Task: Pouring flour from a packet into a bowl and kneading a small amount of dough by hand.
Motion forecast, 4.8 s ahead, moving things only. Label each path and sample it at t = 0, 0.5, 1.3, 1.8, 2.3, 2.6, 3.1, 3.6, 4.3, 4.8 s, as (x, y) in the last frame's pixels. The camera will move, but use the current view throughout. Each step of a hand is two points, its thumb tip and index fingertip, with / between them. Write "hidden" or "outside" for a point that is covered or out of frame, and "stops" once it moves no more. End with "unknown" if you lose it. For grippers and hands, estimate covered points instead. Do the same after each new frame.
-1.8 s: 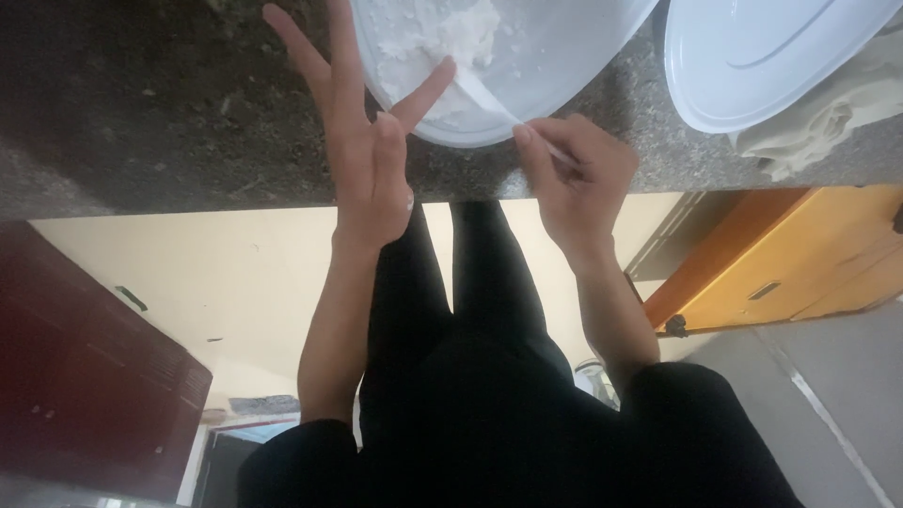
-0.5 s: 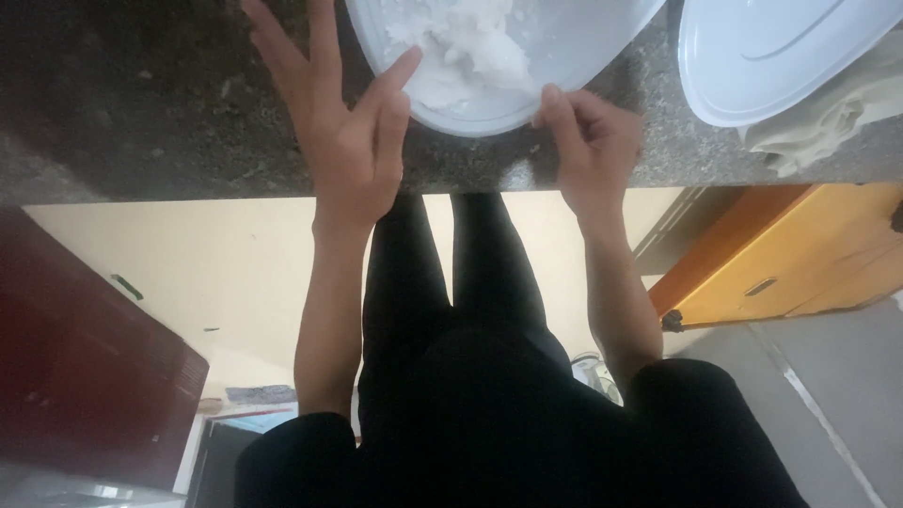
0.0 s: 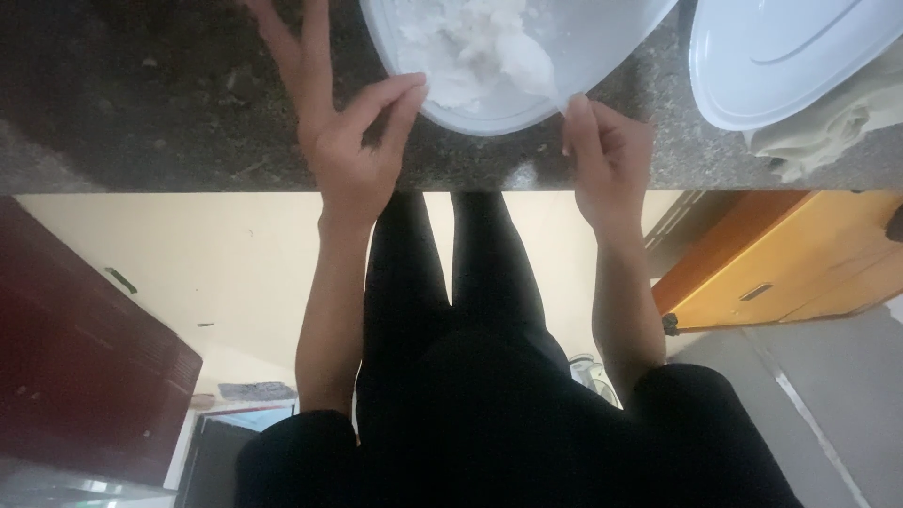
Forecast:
white plastic spoon: (553, 96) (507, 117) (508, 100) (530, 72) (506, 107) (527, 73) (500, 94) (464, 77) (504, 41) (534, 31)
lump of white dough: (473, 42) (471, 41) (469, 27) (475, 22) (481, 27) (487, 28) (491, 30) (488, 28) (472, 42) (481, 39)
left hand: (426, 75)/(427, 80) (445, 72)/(391, 93) (396, 14)/(365, 7) outside/(368, 5) (379, 5)/(372, 2) (376, 5)/outside (379, 8)/outside (376, 9)/outside (371, 11)/(363, 7) (363, 12)/(368, 38)
right hand: (578, 101)/(573, 160) (527, 140)/(527, 156) (539, 112)/(550, 137) (557, 86)/(575, 104) (528, 113)/(554, 133) (548, 87)/(557, 124) (517, 106)/(536, 146) (481, 93)/(497, 135) (515, 35)/(520, 113) (553, 27)/(553, 97)

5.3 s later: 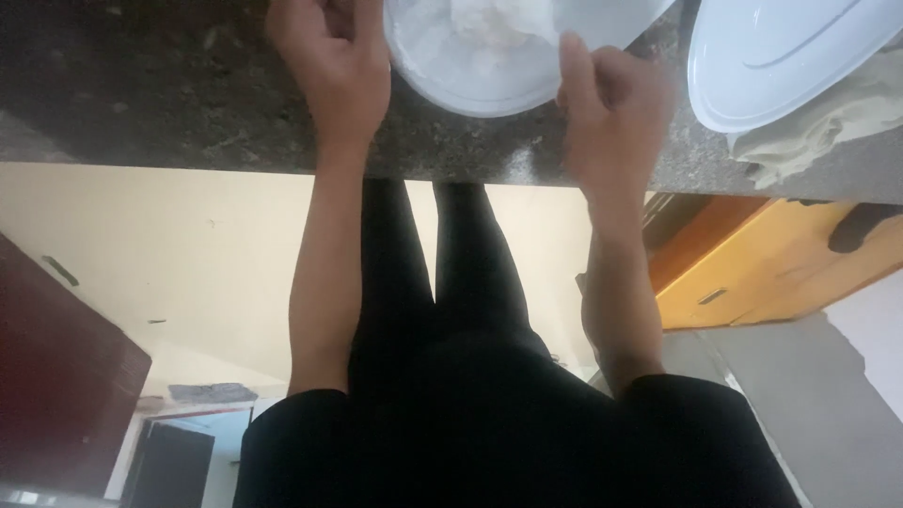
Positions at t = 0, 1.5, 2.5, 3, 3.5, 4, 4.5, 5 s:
white plastic spoon: (552, 37) (537, 28) (530, 58) (555, 17) (525, 7) outside outside (538, 10)
lump of white dough: (497, 18) (484, 9) (492, 17) (496, 8) (490, 7) outside outside outside
left hand: outside/(368, 5) outside outside outside outside outside outside outside
right hand: (577, 32)/(570, 109) (558, 67)/(542, 39) (558, 102)/(540, 71) (576, 35)/(558, 28) (556, 43)/(530, 14) (557, 11)/(541, 2) (552, 28)/(533, 10) outside/(540, 16)

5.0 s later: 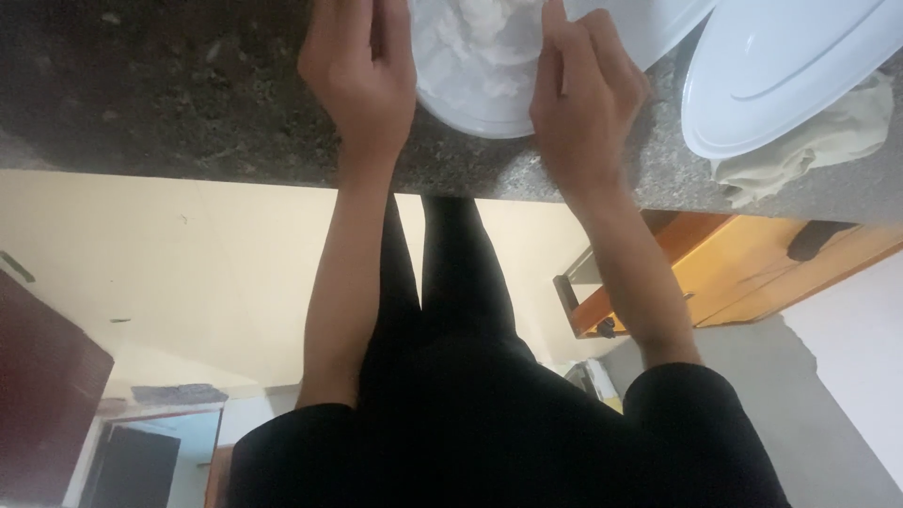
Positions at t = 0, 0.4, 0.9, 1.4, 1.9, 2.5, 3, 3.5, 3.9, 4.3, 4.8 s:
white plastic spoon: (551, 48) (553, 63) (554, 84) (595, 66) (527, 49) (560, 35) (536, 49) (544, 92) (530, 46) (530, 78) (491, 95)
right hand: (563, 22)/(551, 51) (589, 10)/(555, 12) (543, 91)/(557, 93) (609, 97)/(589, 107) (546, 64)/(546, 79) (570, 42)/(568, 68) (565, 57)/(561, 66) (559, 102)/(563, 141) (540, 66)/(535, 97) (541, 88)/(531, 100) (515, 115)/(500, 118)

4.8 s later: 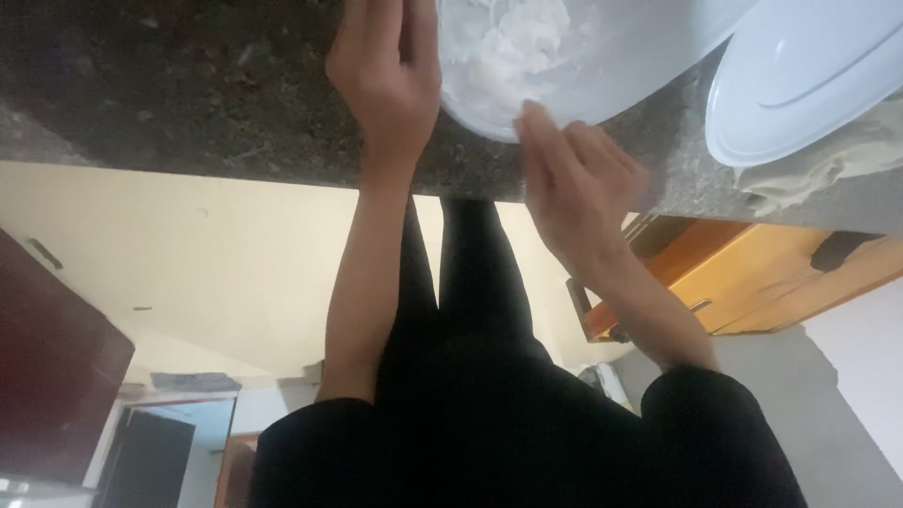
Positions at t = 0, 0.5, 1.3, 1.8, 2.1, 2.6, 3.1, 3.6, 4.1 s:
white plastic spoon: (516, 102) (540, 96) (591, 105) (586, 80) (547, 89) (552, 67) (569, 61) (556, 85) (554, 112)
lump of white dough: (519, 42) (531, 33) (543, 30) (531, 40) (509, 47) (519, 40) stops
right hand: (539, 122)/(525, 124) (566, 113)/(550, 109) (595, 125)/(597, 119) (598, 91)/(587, 108) (583, 100)/(566, 101) (591, 76)/(566, 76) (582, 87)/(580, 84) (581, 91)/(568, 97) (586, 134)/(569, 125)

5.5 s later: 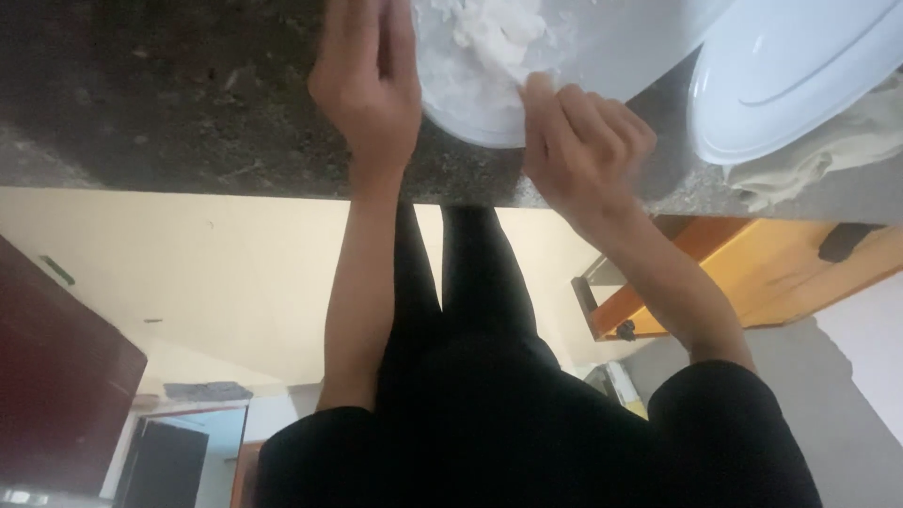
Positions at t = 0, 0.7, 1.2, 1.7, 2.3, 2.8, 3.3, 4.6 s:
white plastic spoon: (515, 78) (534, 83) (550, 115) (554, 56) (543, 58) (575, 50) (522, 73) (551, 71)
lump of white dough: (498, 30) (502, 37) (501, 32) (509, 27) (508, 30) (508, 24) (490, 38) (521, 45)
right hand: (546, 84)/(532, 92) (559, 98)/(552, 104) (581, 112)/(575, 120) (581, 40)/(589, 61) (583, 59)/(571, 70) (582, 68)/(583, 110) (547, 82)/(536, 91) (569, 87)/(570, 111)

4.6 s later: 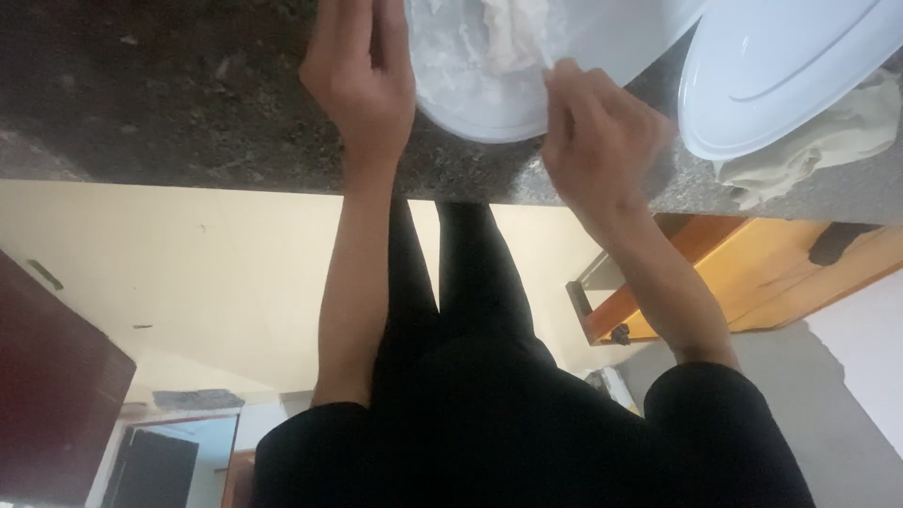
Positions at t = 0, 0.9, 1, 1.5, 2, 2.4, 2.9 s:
white plastic spoon: (543, 59) (532, 72) (525, 72) (547, 62) (550, 65) (546, 76) (557, 69)
left hand: outside outside outside outside (388, 5)/(396, 1) (503, 110)/(518, 57) (522, 83)/(503, 83)
right hand: (562, 75)/(563, 100) (560, 78)/(554, 73) (546, 83)/(550, 71) (584, 92)/(573, 78) (573, 77)/(542, 83) (566, 85)/(541, 89) (569, 88)/(560, 87)

